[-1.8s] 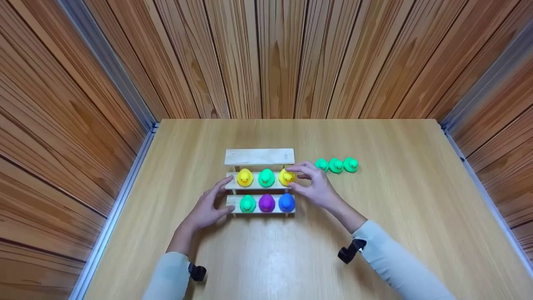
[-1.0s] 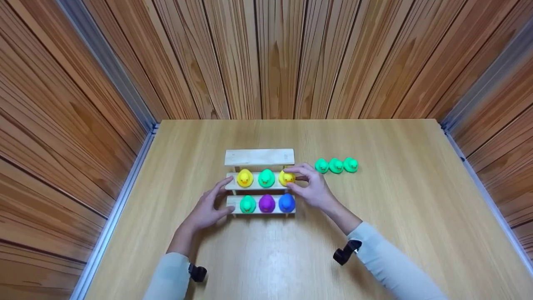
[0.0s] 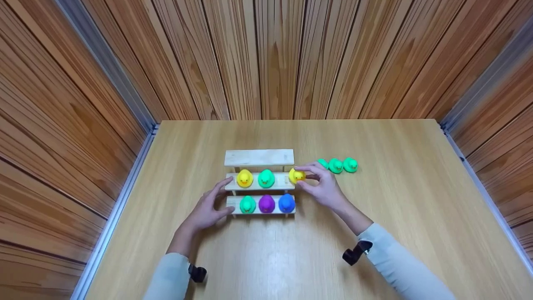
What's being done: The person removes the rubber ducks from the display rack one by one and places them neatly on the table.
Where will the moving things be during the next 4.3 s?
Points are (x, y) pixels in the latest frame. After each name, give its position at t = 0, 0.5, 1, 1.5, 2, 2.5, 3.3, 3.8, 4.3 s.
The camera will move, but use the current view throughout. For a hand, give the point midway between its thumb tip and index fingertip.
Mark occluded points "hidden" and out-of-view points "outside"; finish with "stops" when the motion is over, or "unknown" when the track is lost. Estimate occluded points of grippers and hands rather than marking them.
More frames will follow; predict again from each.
yellow rubber duck: (297, 176) (308, 174) (322, 174) (325, 175) (323, 178) stops
right hand: (300, 177) (310, 176) (326, 175) (329, 176) (327, 179) (329, 181) (328, 180) stops

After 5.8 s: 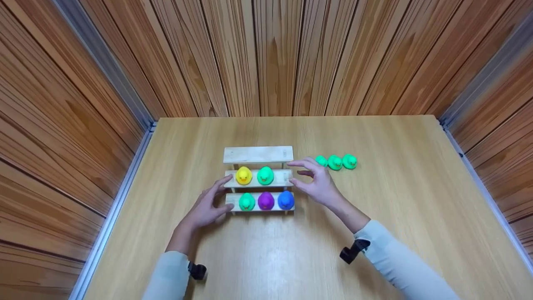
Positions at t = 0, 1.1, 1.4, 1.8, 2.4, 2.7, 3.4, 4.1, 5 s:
green rubber duck: (265, 176) (265, 176) (264, 176) (264, 177) (264, 177) (265, 178) (271, 177) (282, 177) (306, 175)
right hand: (293, 173) (268, 175) (265, 176) (264, 176) (264, 179) (265, 179) (271, 178) (284, 178) (310, 176)

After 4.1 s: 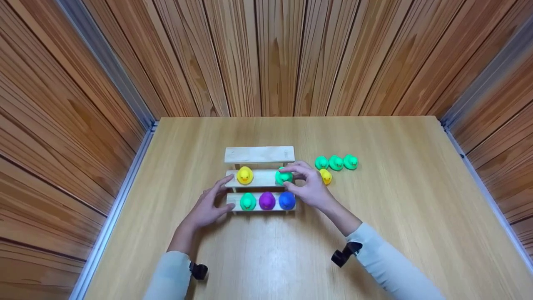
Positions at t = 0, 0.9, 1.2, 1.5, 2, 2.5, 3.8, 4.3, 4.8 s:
green rubber duck: (283, 177) (307, 175) (318, 173) (327, 172) (341, 171) (344, 173) (340, 177) stops
right hand: (285, 178) (311, 176) (322, 175) (331, 174) (345, 172) (349, 173) (345, 178) (345, 177) (347, 173)

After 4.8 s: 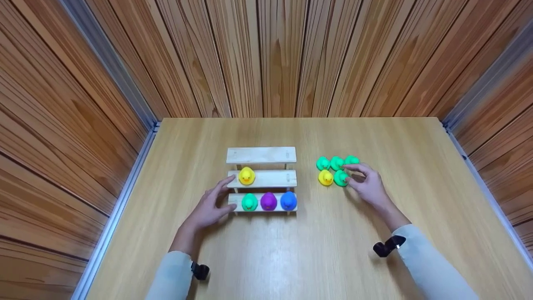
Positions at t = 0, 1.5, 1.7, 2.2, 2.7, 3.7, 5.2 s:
right hand: (348, 174) (310, 171) (303, 171) (283, 172) (266, 174) (245, 177) (249, 177)

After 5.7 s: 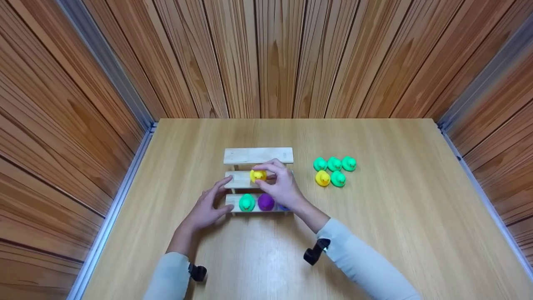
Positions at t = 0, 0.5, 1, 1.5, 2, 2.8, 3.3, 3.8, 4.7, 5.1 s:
yellow rubber duck: (258, 175) (270, 175) (288, 174) (305, 174) (324, 175) (350, 176) (357, 174) (356, 178) stops
right hand: (257, 176) (271, 176) (289, 175) (307, 174) (326, 177) (353, 176) (361, 175) stops

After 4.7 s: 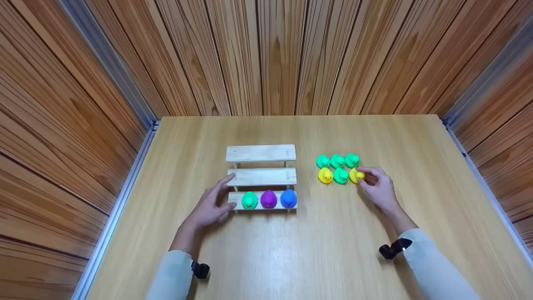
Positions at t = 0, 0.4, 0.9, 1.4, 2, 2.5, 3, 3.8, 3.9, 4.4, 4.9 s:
right hand: (361, 175) (361, 174) (361, 172) (359, 172) (341, 177) (325, 182) (310, 186) (292, 197) (291, 198) stops

